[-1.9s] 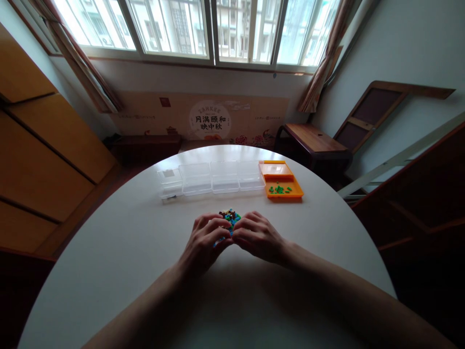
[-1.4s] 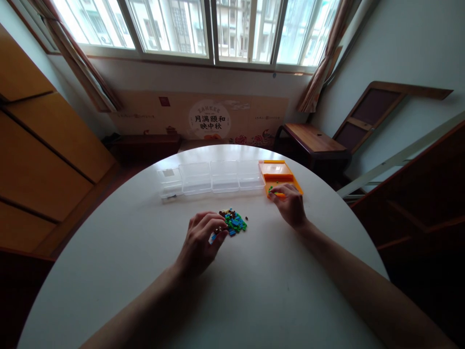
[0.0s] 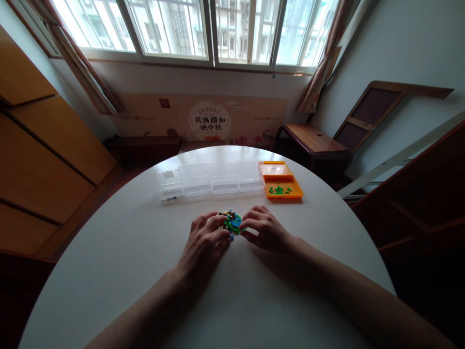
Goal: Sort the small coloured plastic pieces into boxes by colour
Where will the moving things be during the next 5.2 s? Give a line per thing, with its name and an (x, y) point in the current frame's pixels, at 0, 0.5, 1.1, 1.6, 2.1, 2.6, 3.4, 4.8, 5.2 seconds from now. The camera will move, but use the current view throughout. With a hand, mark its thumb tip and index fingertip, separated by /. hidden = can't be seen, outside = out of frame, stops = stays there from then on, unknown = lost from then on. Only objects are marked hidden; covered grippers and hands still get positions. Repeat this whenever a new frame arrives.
blue plastic piece: hidden (234, 237) (248, 202) (252, 180) stops
brown plastic piece: hidden hidden hidden hidden hidden hidden (221, 219) (224, 185) (224, 185)
left hand: (228, 237)/(232, 238) (229, 235)/(232, 235) (222, 231)/(224, 225) (205, 235)/(217, 226) (215, 231)/(219, 228) (219, 227)/(222, 227) (219, 225)/(220, 223) (207, 233)/(214, 230) (212, 230)/(217, 228)
right hand: (242, 232)/(241, 232) (235, 242)/(235, 237) (251, 204)/(251, 204) (258, 178)/(257, 176) (256, 191)/(255, 191) (237, 211)/(235, 211) (225, 223)/(225, 224) (236, 211)/(233, 211) (233, 216)/(230, 217)

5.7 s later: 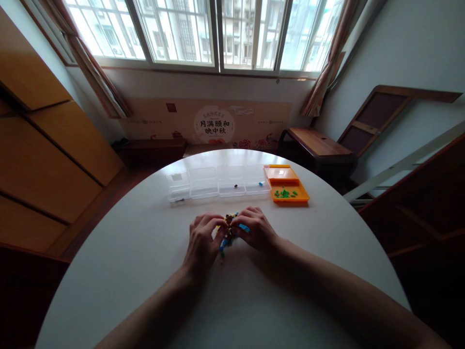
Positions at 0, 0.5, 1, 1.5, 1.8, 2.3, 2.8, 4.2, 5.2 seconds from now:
brown plastic piece: (230, 224) (235, 183) stops
brown plastic piece: hidden hidden hidden hidden hidden (231, 227) (235, 187) hidden hidden
left hand: (225, 227)/(226, 227) (226, 230)/(223, 232) (225, 232)/(227, 229) (228, 230)/(232, 230) (229, 228)/(232, 229) (227, 226)/(228, 227) (226, 228)/(226, 226) (239, 240)/(249, 235) (237, 234)/(236, 239)
right hand: (232, 228)/(231, 227) (238, 185)/(237, 185) (246, 198)/(244, 198) (245, 211)/(242, 211) (241, 217)/(239, 218) (230, 230)/(231, 228) (238, 190)/(236, 190) (252, 215)/(249, 216) (237, 240)/(239, 238)

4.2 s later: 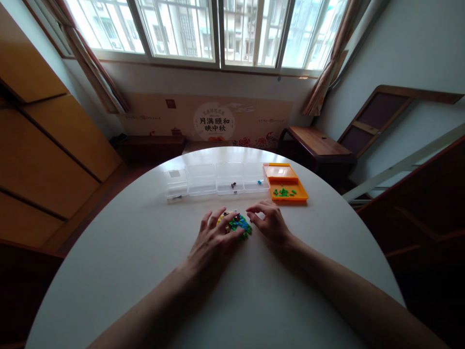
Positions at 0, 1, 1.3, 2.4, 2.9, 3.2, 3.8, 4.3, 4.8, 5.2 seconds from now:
blue plastic piece: hidden hidden (236, 226) (263, 183) stops
tiny yellow plastic piece: hidden hidden hidden hidden hidden hidden hidden hidden (226, 227) (210, 187)
left hand: (236, 238)/(247, 233) (233, 232)/(233, 237) (233, 232)/(234, 228) (209, 227)/(219, 222) (211, 223)/(217, 220) (215, 223)/(219, 220) (214, 224)/(218, 223) (220, 222)/(222, 223) (225, 227)/(221, 224) (213, 224)/(211, 218)
right hand: (249, 213)/(246, 214) (234, 238)/(236, 236) (238, 229)/(239, 229) (263, 195)/(260, 195) (252, 212)/(249, 211) (251, 213)/(248, 213) (250, 214)/(248, 215) (240, 221)/(236, 219) (229, 228)/(226, 230) (209, 188)/(206, 190)

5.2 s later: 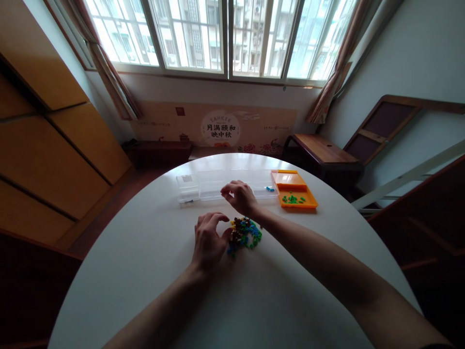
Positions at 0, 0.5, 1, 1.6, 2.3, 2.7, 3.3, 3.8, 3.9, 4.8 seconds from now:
tiny dark plastic piece: hidden hidden hidden hidden hidden (239, 226) (195, 190) hidden hidden hidden
left hand: (229, 227)/(228, 221) (221, 228)/(230, 221) (228, 228)/(233, 227) (231, 227)/(234, 223) (236, 226)/(238, 222) (240, 226)/(240, 228) (194, 189)/(192, 191) (205, 190)/(204, 187) (217, 194)/(217, 191) (238, 214)/(238, 213)
right hand: (224, 193)/(222, 194) (232, 199)/(228, 198) (253, 217)/(248, 216) (254, 219)/(248, 218) (248, 218)/(244, 220) (244, 224)/(243, 226) (254, 217)/(251, 215) (255, 215)/(252, 214) (256, 215)/(252, 213) (255, 217)/(250, 217)

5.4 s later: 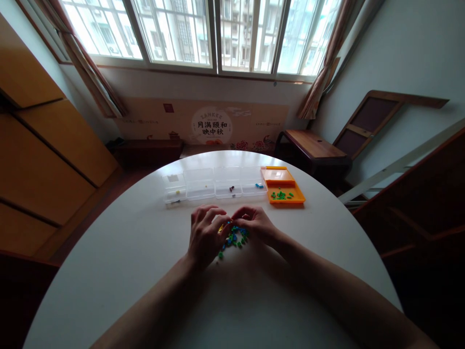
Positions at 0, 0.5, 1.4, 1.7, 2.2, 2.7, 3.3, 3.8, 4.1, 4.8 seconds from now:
yellow plastic piece: (229, 222) (218, 212) (188, 198) (178, 193) stops
brown plastic piece: hidden hidden hidden hidden hidden hidden (227, 220) (232, 213) (223, 193) hidden
left hand: (232, 222)/(230, 222) (217, 210)/(214, 213) (186, 196)/(186, 196) (219, 220)/(221, 220) (219, 219)/(219, 222) (229, 219)/(229, 220) (228, 219)/(224, 222) (220, 218)/(215, 222) (215, 213)/(210, 219) (214, 216)/(211, 220)
right hand: (233, 223)/(233, 220) (232, 221)/(231, 219) (237, 215)/(236, 215) (238, 216)/(236, 215) (238, 216)/(236, 216) (235, 220)/(229, 220) (230, 222)/(227, 222) (232, 214)/(232, 214) (224, 194)/(224, 195) (225, 189)/(223, 189)

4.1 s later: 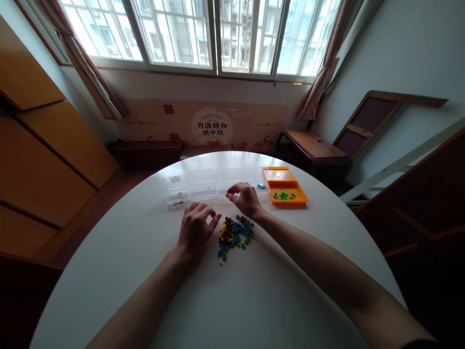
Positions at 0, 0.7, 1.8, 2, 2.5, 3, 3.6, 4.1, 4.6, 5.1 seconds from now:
blue plastic piece: hidden hidden hidden hidden hidden (242, 224) (258, 190) (256, 186) stops
left hand: (219, 214)/(215, 219) (219, 216)/(216, 220) (235, 225)/(236, 226) (235, 227)/(237, 227) (238, 223)/(238, 225) (240, 226)/(240, 225) (241, 231)/(237, 225) (233, 224)/(239, 223) (232, 223)/(235, 223) (232, 221)/(233, 222)
right hand: (228, 195)/(227, 195) (229, 190)/(227, 190) (256, 212)/(254, 213) (256, 213)/(253, 213) (244, 227)/(240, 225) (243, 227)/(239, 228) (261, 192)/(258, 193) (261, 197)/(258, 195) (255, 210)/(252, 209) (253, 213)/(250, 212)

